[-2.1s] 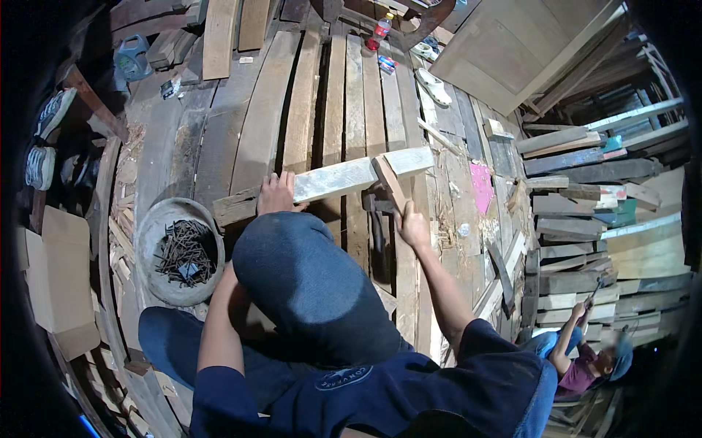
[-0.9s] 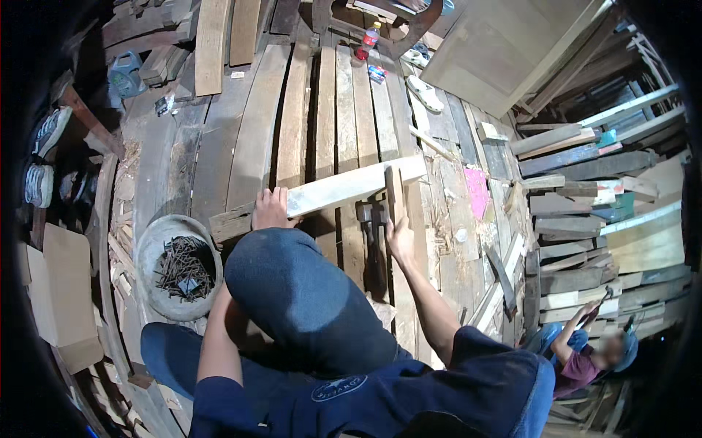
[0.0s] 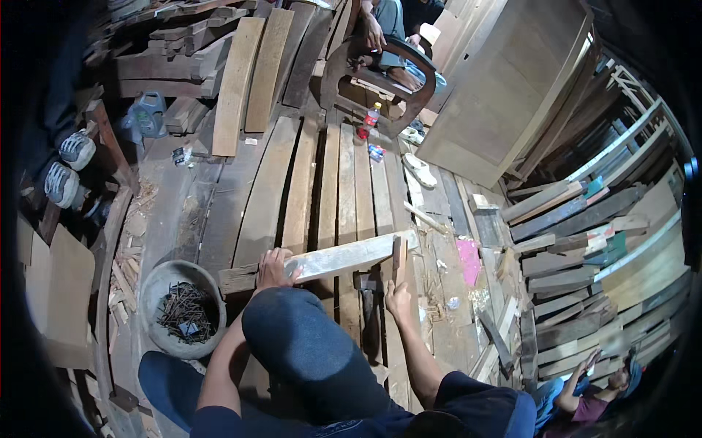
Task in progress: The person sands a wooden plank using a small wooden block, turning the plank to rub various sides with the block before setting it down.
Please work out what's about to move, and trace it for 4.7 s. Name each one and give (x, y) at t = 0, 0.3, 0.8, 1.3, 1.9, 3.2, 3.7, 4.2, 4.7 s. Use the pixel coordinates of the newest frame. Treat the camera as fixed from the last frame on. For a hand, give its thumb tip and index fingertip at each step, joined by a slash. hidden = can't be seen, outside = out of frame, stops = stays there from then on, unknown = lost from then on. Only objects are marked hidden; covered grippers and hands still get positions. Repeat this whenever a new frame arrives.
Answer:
small wooden sanding block: (399, 262) (408, 250) (411, 248) (399, 249) (380, 250) (410, 238) (406, 237) (401, 244) (385, 255)
right hand: (390, 281)/(398, 288) (402, 274)/(417, 254) (403, 271)/(418, 251) (390, 272)/(406, 251) (386, 276)/(391, 253) (411, 260)/(419, 239) (409, 252)/(409, 236) (408, 261)/(408, 241) (388, 280)/(402, 258)

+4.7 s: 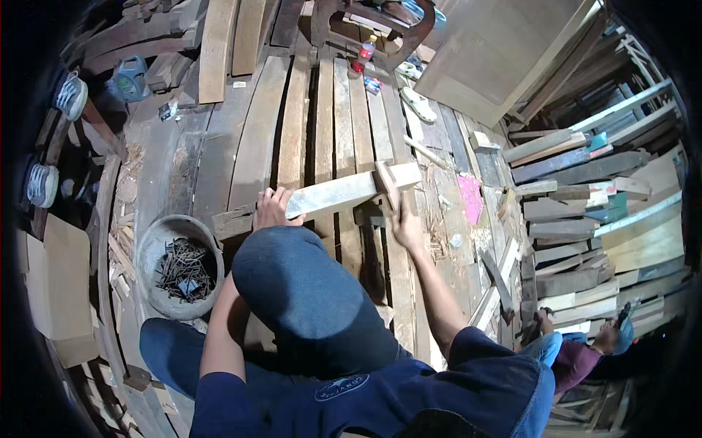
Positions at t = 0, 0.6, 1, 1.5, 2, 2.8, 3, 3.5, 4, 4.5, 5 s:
long whitish wooden plank: (319, 198) (322, 198) (316, 199) (324, 198) (319, 200) (339, 189) (341, 189) (331, 193) (331, 193) (328, 195) (325, 194)
small wooden sanding block: (389, 188) (439, 183) (377, 204) (419, 185) (402, 198) (370, 196) (395, 180) (379, 188) (349, 196) (346, 205) (292, 225)
left hand: (299, 216)/(293, 192) (302, 215)/(294, 189) (296, 217)/(288, 193) (277, 213)/(262, 190) (279, 224)/(264, 201) (317, 215)/(295, 194) (317, 217)/(298, 195) (267, 239)/(253, 209) (262, 242)/(247, 214) stops
right hand: (393, 215)/(408, 192) (433, 194)/(444, 182) (381, 233)/(402, 211) (414, 204)/(428, 187) (396, 223)/(412, 205) (382, 226)/(385, 201) (391, 204)/(404, 184) (379, 216)/(392, 209) (352, 219)/(363, 216) (351, 230)/(362, 228) (299, 248)/(311, 242)

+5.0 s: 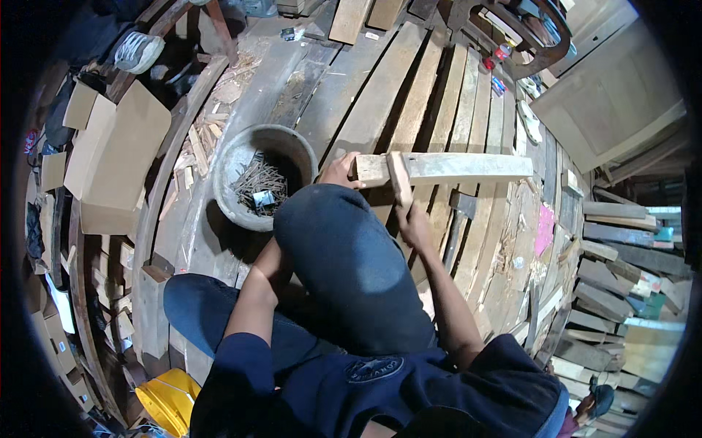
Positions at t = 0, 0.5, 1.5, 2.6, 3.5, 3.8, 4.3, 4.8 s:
small wooden sanding block: (400, 182) (424, 178) (389, 166) (367, 168) (376, 169) (383, 157) stops
left hand: (364, 186)/(358, 153) (357, 172)/(347, 147) (351, 165)/(352, 165) (343, 161)/(357, 173) (350, 155)/(368, 169) (346, 153)/(367, 167) unknown
right hand: (398, 206)/(410, 206) (416, 199)/(430, 202) (387, 196)/(401, 168) (367, 199)/(380, 170) (376, 199)/(387, 172) (379, 190)/(391, 163) (383, 186)/(394, 160) (388, 184)/(398, 159)

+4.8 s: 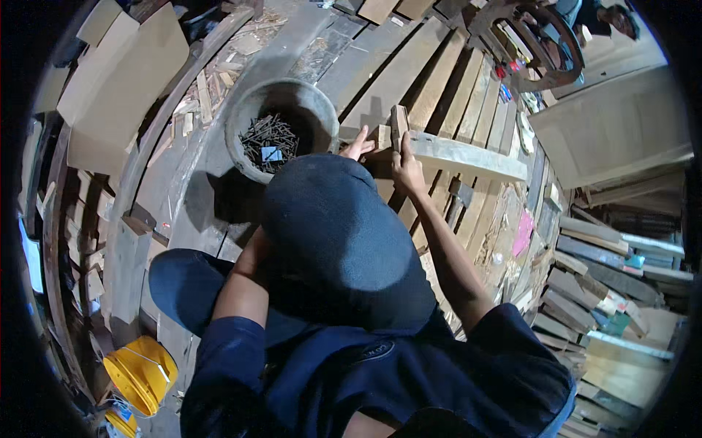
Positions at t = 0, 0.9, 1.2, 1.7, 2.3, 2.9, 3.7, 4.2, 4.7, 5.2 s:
small wooden sanding block: (399, 131) (379, 140) (382, 147) (388, 139) (396, 131) (389, 143) (395, 156) (392, 163) (396, 165) (403, 165)
right hand: (397, 156)/(410, 134) (383, 172)/(395, 145) (385, 179)/(396, 150) (389, 168)/(403, 141) (391, 156)/(409, 134) (394, 173)/(414, 147) (392, 187)/(410, 159) (389, 198)/(409, 168) (397, 201)/(412, 170) (400, 199)/(416, 170)

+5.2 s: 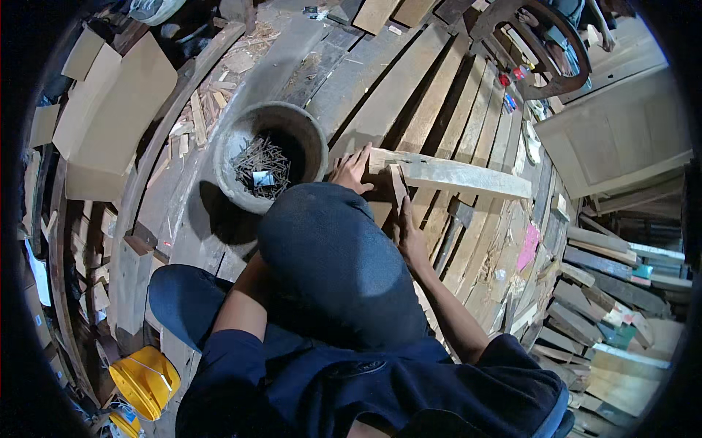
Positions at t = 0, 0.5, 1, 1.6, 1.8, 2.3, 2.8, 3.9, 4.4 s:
long whitish wooden plank: (451, 174) (451, 173) (451, 172) (455, 173) (453, 173) (453, 175) (464, 178) stops
small wooden sanding block: (398, 191) (401, 186) (405, 178) (415, 170) (411, 164) (415, 166) (421, 175) (437, 167) (430, 164)
left hand: (373, 184)/(366, 143) (374, 177)/(373, 143) (372, 176)/(369, 143) (377, 172)/(372, 141) (376, 179)/(369, 145) (383, 182)/(381, 142) (395, 185)/(392, 153) (395, 181)/(390, 155) (391, 181)/(387, 156)
right hand: (395, 225)/(411, 196) (397, 221)/(415, 191) (400, 209)/(418, 183) (411, 194)/(431, 170) (408, 191)/(428, 166) (403, 194)/(425, 171) (412, 205)/(433, 182) (432, 190)/(450, 170) (425, 187)/(443, 166)

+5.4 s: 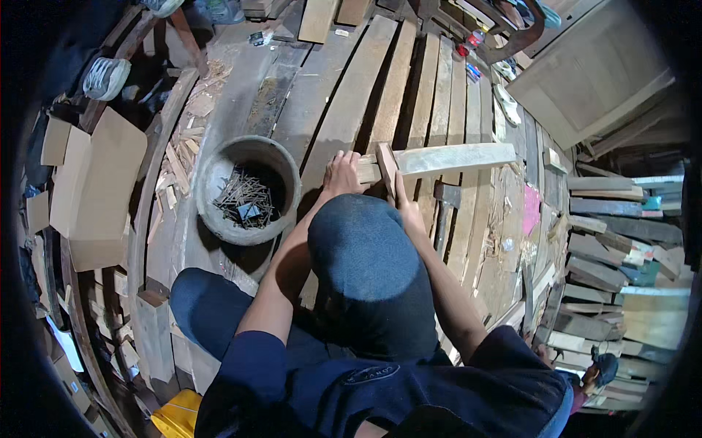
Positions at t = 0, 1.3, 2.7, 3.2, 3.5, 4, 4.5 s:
small wooden sanding block: (387, 170) (486, 165) (507, 184) (468, 207) (433, 176) (507, 161) (492, 162)
left hand: (368, 184)/(358, 159) (372, 188)/(368, 161) (317, 182)/(313, 162) (308, 180)/(297, 159) (337, 181)/(336, 147) (346, 189)/(348, 157) (336, 189)/(341, 157)
right hand: (390, 199)/(403, 171) (474, 180)/(492, 166) (495, 192)/(512, 188) (461, 225)/(474, 219) (438, 200)/(450, 183) (501, 171)/(509, 174) (489, 181)/(496, 178)

